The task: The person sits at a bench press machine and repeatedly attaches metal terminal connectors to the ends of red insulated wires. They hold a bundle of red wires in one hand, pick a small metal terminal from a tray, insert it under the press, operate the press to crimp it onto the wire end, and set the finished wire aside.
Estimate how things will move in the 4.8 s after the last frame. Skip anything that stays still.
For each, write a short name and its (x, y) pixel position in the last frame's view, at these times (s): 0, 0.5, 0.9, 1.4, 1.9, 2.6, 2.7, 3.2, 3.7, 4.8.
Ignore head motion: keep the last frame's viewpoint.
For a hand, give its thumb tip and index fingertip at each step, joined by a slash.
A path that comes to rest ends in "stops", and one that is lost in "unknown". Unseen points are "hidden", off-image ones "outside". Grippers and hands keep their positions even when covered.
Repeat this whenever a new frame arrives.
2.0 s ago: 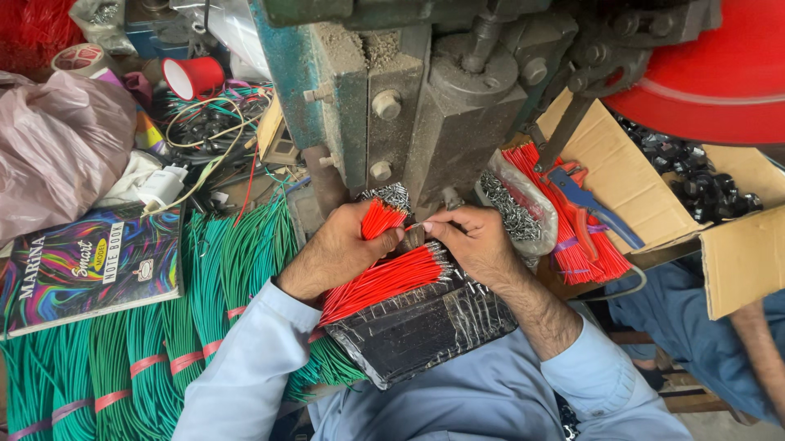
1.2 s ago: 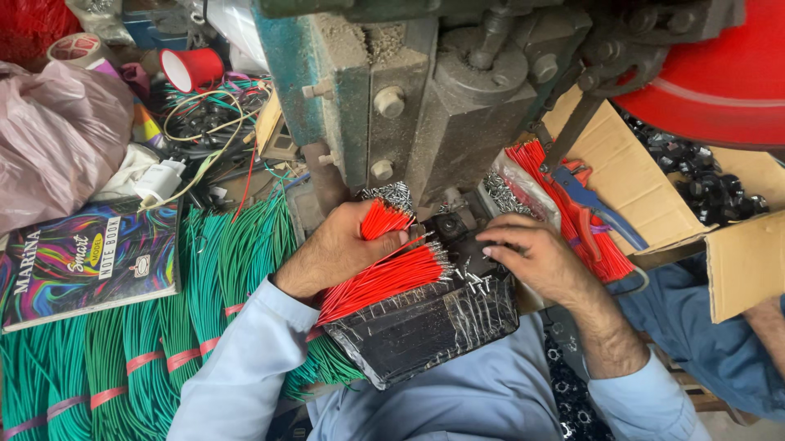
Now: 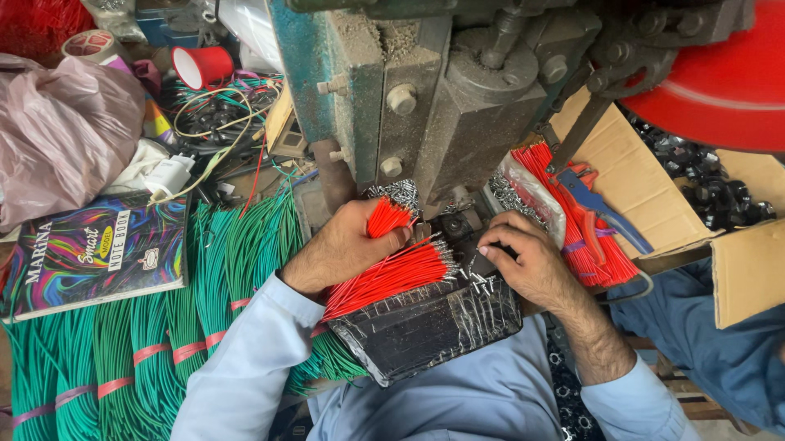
right hand: (485, 252)/(484, 243) (487, 248)/(487, 242) (496, 239)/(494, 235) (467, 223)/(463, 218) (438, 226)/(435, 223) (434, 226)/(432, 221) (436, 230)/(432, 224) (476, 261)/(471, 255) (455, 229)/(445, 222) (442, 230)/(437, 225)

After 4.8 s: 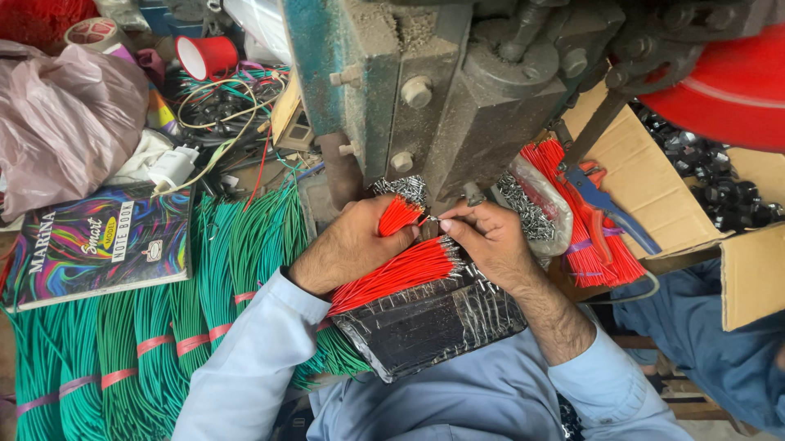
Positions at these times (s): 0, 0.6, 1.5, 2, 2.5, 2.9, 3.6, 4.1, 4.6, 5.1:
single red wire: hidden hidden hidden hidden hidden hidden (424, 219) (420, 222) (420, 220) (425, 239)
right hand: (448, 225)/(443, 220) (451, 219)/(449, 214) (442, 221)/(440, 216) (441, 229)/(436, 222) (482, 265)/(479, 254) (475, 266)/(475, 256) (447, 219)/(444, 213) (441, 222)/(439, 216) (441, 221)/(439, 218) (462, 245)/(455, 235)

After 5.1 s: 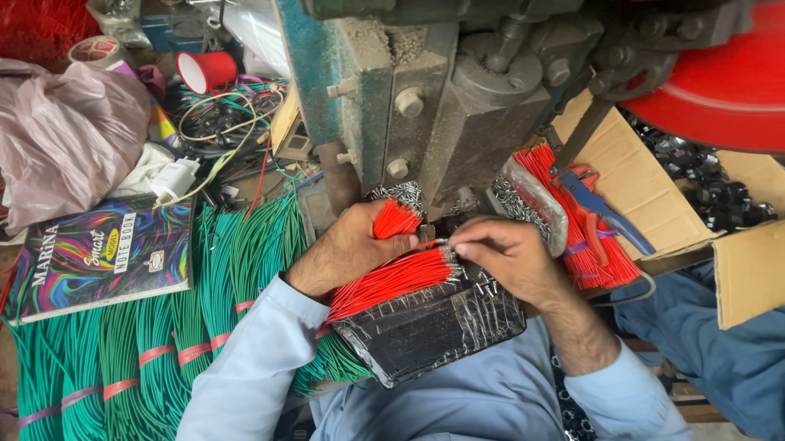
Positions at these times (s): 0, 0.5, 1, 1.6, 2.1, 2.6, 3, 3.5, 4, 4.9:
right hand: (461, 250)/(454, 240) (469, 279)/(469, 270) (475, 246)/(471, 232) (451, 222)/(446, 219) (441, 226)/(438, 224) (440, 226)/(436, 223) (483, 253)/(475, 244) (481, 270)/(482, 263) (483, 281)/(481, 272) (487, 261)/(489, 257)

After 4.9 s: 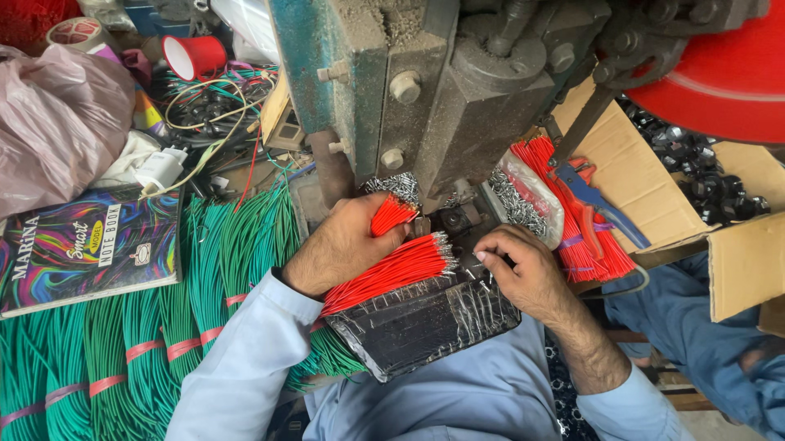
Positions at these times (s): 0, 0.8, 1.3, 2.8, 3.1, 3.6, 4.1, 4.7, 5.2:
right hand: (482, 254)/(483, 249) (476, 222)/(473, 211) (440, 214)/(437, 211) (480, 269)/(476, 260) (479, 259)/(479, 251) (473, 234)/(467, 228) (442, 216)/(442, 212) (435, 220)/(431, 215) (436, 221)/(432, 217)

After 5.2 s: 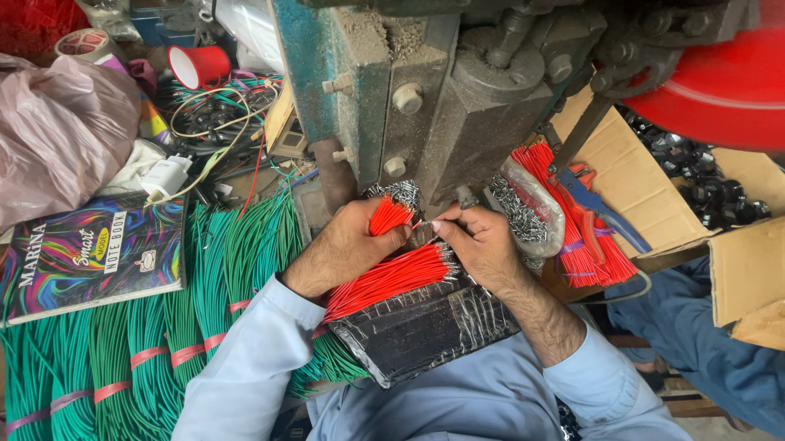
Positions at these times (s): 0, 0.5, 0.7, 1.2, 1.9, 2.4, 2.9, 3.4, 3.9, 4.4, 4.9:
single red wire: (417, 225) (418, 225) (419, 226) (417, 224) (420, 225) (419, 224) (415, 224) (416, 226) (419, 247) hidden hidden
right hand: (438, 226)/(434, 222) (438, 227)/(434, 221) (440, 227)/(435, 223) (440, 228)/(437, 222) (444, 229)/(439, 223) (442, 225)/(442, 223) (437, 225)/(435, 220) (435, 225)/(433, 220) (449, 244)/(442, 236) (482, 270)/(484, 256) (466, 231)/(459, 225)

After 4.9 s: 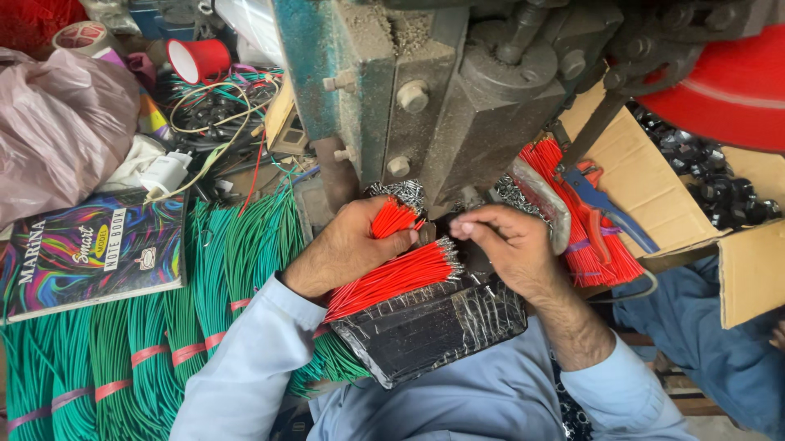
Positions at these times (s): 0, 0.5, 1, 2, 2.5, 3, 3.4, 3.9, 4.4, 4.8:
right hand: (468, 229)/(461, 223) (441, 224)/(437, 222) (441, 224)/(440, 221) (440, 227)/(438, 221) (443, 229)/(439, 223) (443, 231)/(437, 223) (444, 232)/(439, 223) (445, 232)/(440, 223) (445, 228)/(440, 222) (441, 219)/(439, 217)

